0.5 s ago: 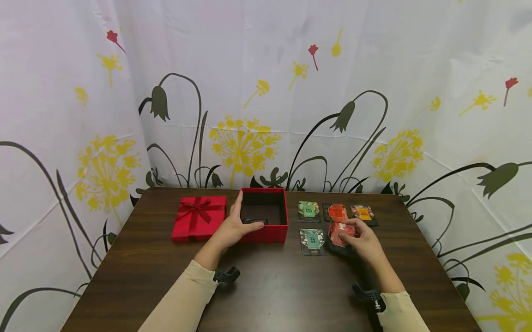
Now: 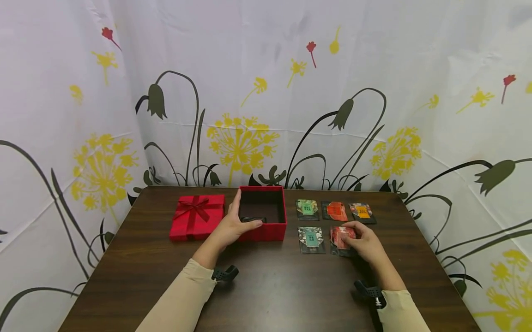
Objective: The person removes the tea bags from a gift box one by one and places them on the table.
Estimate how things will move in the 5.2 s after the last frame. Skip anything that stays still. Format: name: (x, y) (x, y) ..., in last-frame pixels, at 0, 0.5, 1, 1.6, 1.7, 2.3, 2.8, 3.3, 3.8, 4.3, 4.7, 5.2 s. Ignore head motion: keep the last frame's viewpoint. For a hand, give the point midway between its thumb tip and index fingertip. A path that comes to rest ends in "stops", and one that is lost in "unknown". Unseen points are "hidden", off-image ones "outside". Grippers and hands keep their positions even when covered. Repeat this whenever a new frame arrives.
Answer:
right hand: (329, 230) (328, 229) (327, 232) (324, 235) (324, 235) (328, 232) (330, 220) (307, 209) (271, 206) (254, 200) (247, 203) (245, 211)

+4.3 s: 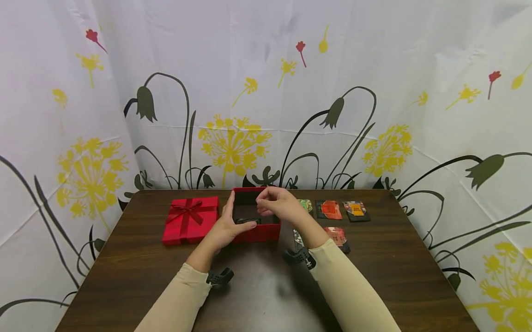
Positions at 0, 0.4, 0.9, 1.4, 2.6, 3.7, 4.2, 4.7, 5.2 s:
black tea bag with white barcode label: (248, 219) (248, 219) (248, 219) (245, 220) (242, 216) (247, 208) (257, 206) (282, 213) (324, 223)
right hand: (247, 202) (241, 204) (239, 213) (237, 217) (234, 220) (233, 201) (245, 200) (270, 206) (314, 214)

